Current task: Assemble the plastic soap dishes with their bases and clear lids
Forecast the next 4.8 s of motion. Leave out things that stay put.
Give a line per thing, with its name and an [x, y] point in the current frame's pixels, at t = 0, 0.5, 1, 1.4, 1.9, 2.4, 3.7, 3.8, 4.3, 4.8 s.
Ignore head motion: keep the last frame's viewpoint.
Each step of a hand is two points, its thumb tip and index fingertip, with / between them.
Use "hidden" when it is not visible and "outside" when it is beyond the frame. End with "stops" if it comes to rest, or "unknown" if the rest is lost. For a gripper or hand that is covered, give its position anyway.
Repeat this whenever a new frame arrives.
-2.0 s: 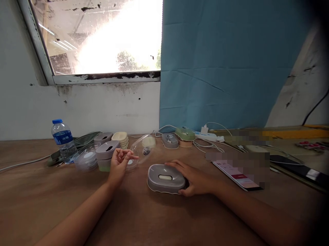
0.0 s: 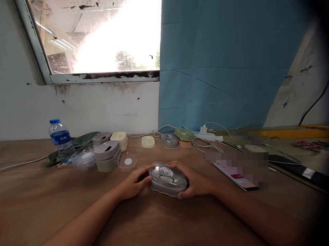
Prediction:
gray soap dish with cream base: [168, 181] [167, 179] [165, 178] [154, 162] [161, 134] [167, 134] [170, 135] stops
clear lid with round sticker: [168, 176] [167, 175] [165, 173] [154, 159] [161, 132] [167, 132] [170, 132] stops
cream soap dish base: [148, 141] [148, 141] [148, 141] [148, 141] [148, 141] [148, 141] [153, 159] [156, 172] [159, 182] [159, 184]
clear lid with round sticker: [128, 161] [128, 161] [128, 161] [128, 161] [128, 161] [128, 161] [127, 157] [131, 151] [147, 158] [157, 172]
left hand: [151, 177]/[157, 166] [148, 172]/[153, 164] [142, 170]/[145, 167] [140, 170]/[144, 166] [137, 169]/[141, 165] [137, 169]/[140, 164] [134, 161]/[136, 161] [133, 156]/[133, 155] [132, 155]/[134, 156] [140, 162]/[145, 164]
right hand: [180, 199]/[167, 167] [178, 197]/[166, 166] [180, 196]/[165, 165] [163, 175]/[157, 152] [161, 141]/[165, 128] [166, 139]/[172, 130] [167, 167]/[162, 165] [172, 179]/[168, 177] [173, 181]/[169, 174] [172, 187]/[164, 169]

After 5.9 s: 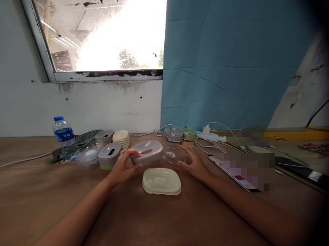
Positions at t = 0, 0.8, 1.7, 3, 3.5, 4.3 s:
cream soap dish base: [161, 182] [163, 191] [164, 192] [161, 192] hidden hidden
clear lid with round sticker: [171, 155] [172, 156] [171, 154] [160, 174] [152, 148] [157, 137]
gray slotted soap dish body: [147, 152] [163, 178] [162, 179] [160, 181] [152, 152] [157, 140]
left hand: [140, 164]/[139, 156] [153, 192]/[151, 182] [153, 195]/[151, 184] [147, 192]/[151, 166] [135, 165]/[136, 161] [124, 155]/[125, 151]
right hand: [178, 161]/[177, 147] [179, 196]/[163, 176] [175, 161]/[175, 150] [180, 193]/[164, 174] [158, 158]/[153, 149] [156, 150]/[154, 139]

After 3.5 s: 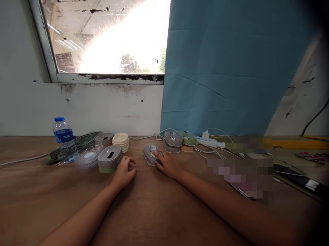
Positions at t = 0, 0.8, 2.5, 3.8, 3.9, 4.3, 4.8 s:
clear lid with round sticker: [152, 152] [157, 141] stops
gray slotted soap dish body: [152, 156] [157, 144] stops
cream soap dish base: [120, 138] [120, 138] [124, 136] [161, 182] [161, 183] [162, 184] [163, 193]
gray slotted soap dish body: [110, 156] [110, 156] hidden [113, 153] [113, 153] [152, 163] [161, 179]
left hand: [134, 169]/[136, 165] [124, 158]/[125, 154] [128, 139]/[126, 135] [116, 160]/[115, 154] [116, 159]/[116, 157] [145, 178]/[149, 171] [149, 189]/[157, 181]
right hand: [158, 162]/[153, 153] [156, 154]/[154, 142] [179, 185]/[182, 188] [181, 192]/[172, 189] [181, 192]/[172, 189] [181, 188]/[176, 160] [180, 193]/[168, 176]

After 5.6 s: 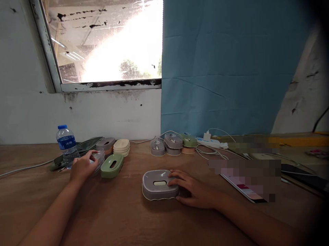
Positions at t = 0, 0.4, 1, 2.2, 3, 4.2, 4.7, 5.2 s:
clear lid with round sticker: [94, 159] [104, 152] [146, 174] [143, 163] [161, 167] [161, 183] [159, 181] [159, 184]
left hand: [97, 159]/[98, 153] [95, 147]/[91, 145] [131, 164]/[130, 163] [144, 184]/[135, 197] [141, 173]/[141, 172] [151, 206]/[148, 168] [150, 205]/[147, 168] [147, 191]/[149, 172]
right hand: [180, 199]/[169, 187] [180, 199]/[169, 186] [180, 198]/[169, 186] [168, 198]/[161, 176] [173, 189]/[171, 160] [176, 202]/[166, 178] [174, 201]/[164, 176] [174, 202]/[162, 174]

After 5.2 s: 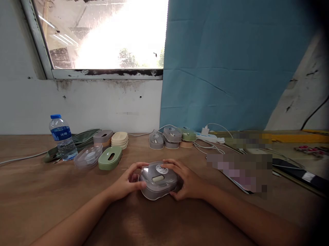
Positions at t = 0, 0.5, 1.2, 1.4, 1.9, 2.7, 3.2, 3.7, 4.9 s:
gray slotted soap dish body: [158, 182] [148, 175] [126, 152] [124, 149] [148, 133] [155, 136] stops
clear lid with round sticker: [159, 176] [148, 168] [123, 148] [121, 145] [147, 130] [154, 132] [157, 133] stops
cream soap dish base: [119, 137] [119, 137] [119, 137] [119, 137] [119, 137] [119, 137] [122, 135] [124, 133] [155, 181]
green slotted soap dish body: [110, 158] [110, 158] [110, 158] [110, 158] [110, 158] [110, 158] [110, 158] [110, 158] [140, 157]
left hand: [147, 183]/[149, 165] [143, 169]/[142, 164] [130, 155]/[129, 147] [126, 155]/[122, 145] [133, 162]/[124, 155] [118, 155]/[114, 153] [122, 147]/[124, 143] [125, 138]/[125, 138] [134, 170]/[138, 161]
right hand: [173, 192]/[162, 167] [173, 180]/[164, 169] [131, 168]/[126, 152] [130, 166]/[125, 150] [146, 138]/[148, 127] [149, 139]/[155, 130] [172, 196]/[173, 193] [176, 196]/[174, 193] [176, 189]/[173, 164]

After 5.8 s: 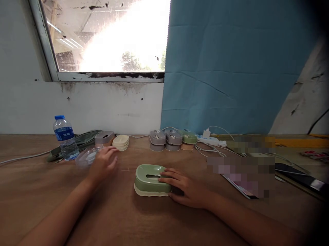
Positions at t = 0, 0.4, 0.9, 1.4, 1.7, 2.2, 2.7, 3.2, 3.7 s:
green slotted soap dish body: [153, 179] [151, 181] [150, 183] [151, 184] [151, 185] stops
clear lid with round sticker: [87, 156] [93, 154] [99, 144] [143, 159] [145, 162] [141, 157] [146, 168] [153, 186] [157, 182]
left hand: [116, 157]/[119, 151] [96, 155]/[97, 153] [103, 147]/[102, 145] [133, 161]/[133, 165] [133, 162]/[135, 168] [136, 168]/[133, 169] [151, 207]/[148, 200] [162, 216]/[173, 190] [139, 175]/[138, 172]
right hand: [172, 195]/[159, 181] [171, 197]/[158, 183] [171, 198]/[158, 185] [170, 198]/[157, 188] [172, 210]/[158, 190] [172, 201]/[160, 186] [169, 207]/[161, 179] [167, 219]/[162, 180] [169, 182]/[166, 173]

